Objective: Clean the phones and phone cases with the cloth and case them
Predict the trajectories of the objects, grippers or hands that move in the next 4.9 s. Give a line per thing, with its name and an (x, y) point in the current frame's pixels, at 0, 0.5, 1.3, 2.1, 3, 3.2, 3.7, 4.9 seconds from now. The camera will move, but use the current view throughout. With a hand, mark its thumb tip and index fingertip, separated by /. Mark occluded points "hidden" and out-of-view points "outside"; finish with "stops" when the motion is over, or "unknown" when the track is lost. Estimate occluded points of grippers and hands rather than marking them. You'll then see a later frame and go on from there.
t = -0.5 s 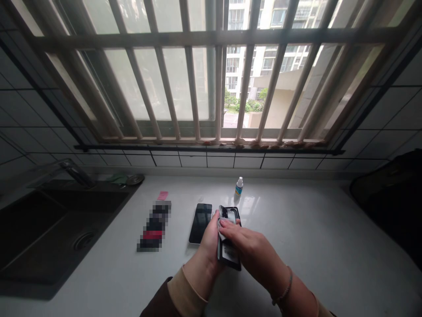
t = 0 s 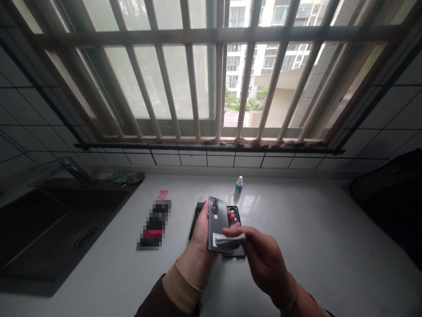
dark grey phone with barcode sticker: (219, 225) (231, 241) (204, 215) (204, 214) (205, 207) (205, 207) (207, 211) (217, 231)
small grey cleaning cloth: (229, 240) (242, 210) (228, 253) (229, 227) (234, 224) (235, 224) (249, 218) (266, 216)
left hand: (210, 202)/(226, 206) (230, 208)/(243, 212) (191, 199)/(207, 198) (187, 202)/(204, 198) (195, 196)/(197, 198) (195, 195)/(195, 198) (200, 195)/(199, 201) (227, 207)/(217, 207)
right hand: (242, 237)/(229, 232) (247, 218)/(238, 207) (234, 239)/(223, 237) (236, 227)/(227, 225) (239, 217)/(232, 216) (241, 217)/(233, 215) (254, 207)/(249, 210) (271, 208)/(268, 212)

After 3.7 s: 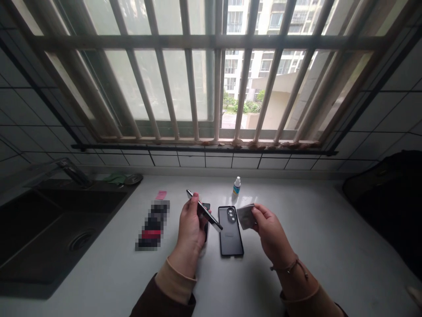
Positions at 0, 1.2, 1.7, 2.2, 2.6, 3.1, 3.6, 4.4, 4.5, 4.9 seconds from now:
dark grey phone with barcode sticker: (205, 210) (216, 230) (215, 230) (214, 229) (214, 229) (226, 226) (250, 214) (244, 222) (244, 222) hidden
small grey cleaning cloth: (247, 217) (262, 216) (231, 200) (214, 192) (218, 194) stops
left hand: (198, 195)/(197, 201) (225, 207)/(216, 207) (223, 206)/(214, 206) (222, 205)/(213, 205) (222, 205)/(212, 206) (219, 203)/(222, 206) (231, 227)/(228, 227) (229, 228)/(229, 218) (231, 226)/(233, 217) (226, 215)/(230, 216)
right hand: (251, 207)/(247, 209) (268, 208)/(265, 211) (234, 195)/(232, 195) (214, 187)/(216, 186) (222, 190)/(225, 193) (228, 214)/(225, 222) (257, 200)/(241, 207) (249, 203)/(237, 211) (248, 203)/(237, 210) unknown

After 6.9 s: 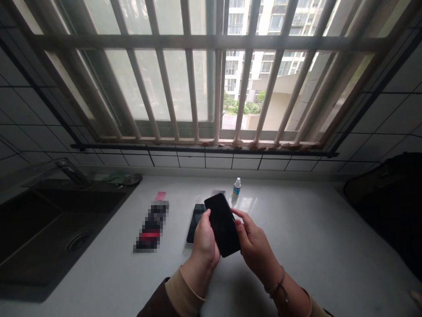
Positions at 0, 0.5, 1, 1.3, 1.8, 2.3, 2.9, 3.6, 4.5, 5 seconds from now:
dark grey phone with barcode sticker: (223, 225) (220, 226) (227, 220) (237, 222) (235, 221) (230, 225) (246, 221) (250, 229) (255, 231) (255, 231)
black phone case: (223, 225) (220, 226) (227, 220) (237, 222) (235, 221) (230, 225) (246, 221) (250, 229) (255, 232) (255, 232)
phone in clear case: (194, 224) (194, 224) (194, 224) (194, 224) (194, 224) (194, 224) (206, 213) (204, 218) (235, 220) (228, 233)
left hand: (210, 209)/(220, 208) (214, 205)/(217, 205) (219, 207)/(219, 200) (212, 202)/(219, 205) (210, 204)/(217, 205) (217, 206)/(220, 218) (211, 207)/(206, 205) (207, 224)/(196, 208) (231, 216)/(232, 209) (205, 199)/(222, 208)
right hand: (237, 221)/(230, 212) (236, 223)/(231, 215) (258, 211)/(243, 215) (272, 206)/(256, 210) (263, 207)/(253, 222) (229, 233)/(234, 206) (240, 228)/(247, 214) (240, 227)/(253, 220) (238, 213)/(229, 209) (237, 218)/(213, 229)

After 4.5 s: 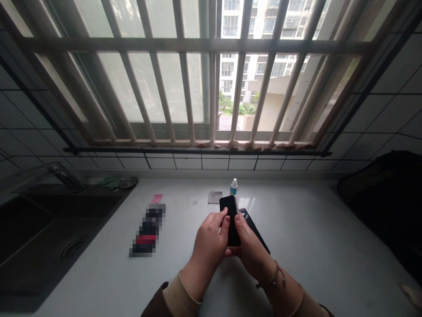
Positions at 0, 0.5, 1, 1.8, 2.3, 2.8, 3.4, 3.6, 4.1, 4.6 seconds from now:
phone in clear case: (230, 221) (223, 234) (221, 231) (221, 227) (220, 218) (221, 219) (217, 250) (213, 252) (214, 238) (213, 238)
left hand: (227, 218)/(229, 210) (202, 201)/(219, 209) (202, 201)/(209, 207) (206, 200)/(211, 206) (199, 198)/(208, 206) (201, 199)/(211, 207) (220, 215)/(213, 224) (218, 210)/(212, 219) (209, 221)/(208, 212) (207, 220)/(206, 212)
right hand: (235, 214)/(226, 210) (233, 219)/(209, 231) (234, 216)/(213, 229) (242, 214)/(231, 223) (240, 216)/(231, 223) (244, 215)/(232, 224) (222, 236)/(221, 244) (220, 240)/(225, 253) (224, 239)/(222, 236) (212, 272)/(218, 230)

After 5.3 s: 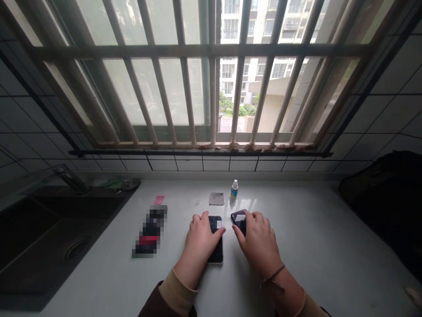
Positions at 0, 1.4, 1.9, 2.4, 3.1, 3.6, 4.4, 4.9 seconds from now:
dark grey phone with barcode sticker: (244, 227) (236, 234) stops
black phone case: (244, 227) hidden (236, 234) stops
phone in clear case: (214, 239) (208, 244) stops
small spray bottle with blue label: (234, 189) (234, 189) (234, 189) (234, 189) (232, 191) (233, 191) (221, 222) (219, 216)
small clear bottle cap: (196, 202) (196, 202) (215, 190) (233, 178) (234, 181) (236, 183) (228, 212) (226, 205)
left hand: (220, 228)/(207, 213) (207, 216)/(205, 222) (206, 221)/(206, 228) (209, 222)/(208, 230) (209, 221)/(208, 230) (214, 215)/(213, 223) (230, 222)/(227, 221) (228, 219)/(225, 213)
right hand: (236, 226)/(242, 215) (221, 213)/(221, 210) (195, 206)/(198, 203) (231, 180)/(232, 179) (235, 182)/(235, 182) (235, 184)/(235, 185) (231, 216)/(230, 208) (237, 219)/(232, 200)

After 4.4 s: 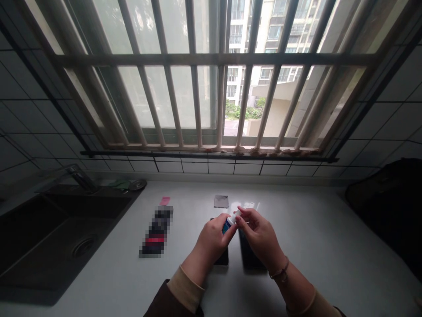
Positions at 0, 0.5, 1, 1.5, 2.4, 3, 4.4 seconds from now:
dark grey phone with barcode sticker: (249, 249) (249, 249) (249, 249) (249, 249) (246, 241) stops
black phone case: (249, 249) (249, 249) (249, 249) (249, 249) (246, 241) stops
phone in clear case: (223, 253) (223, 253) (223, 253) (223, 253) (219, 237) (215, 242) (215, 242)
small spray bottle with blue label: (228, 225) (226, 218) (205, 196) stops
small clear bottle cap: (235, 215) (233, 208) (207, 187) stops
left hand: (236, 225)/(234, 224) (235, 222)/(231, 216) (212, 196)/(209, 196) (213, 194)/(209, 194) (225, 238)/(215, 222) (204, 223)/(204, 232) (202, 224)/(201, 232)
right hand: (238, 218)/(237, 211) (244, 222)/(239, 203) (251, 217)/(246, 207) (246, 221)/(243, 215) (239, 232)/(243, 220) (264, 220)/(264, 225) (266, 222)/(266, 226)

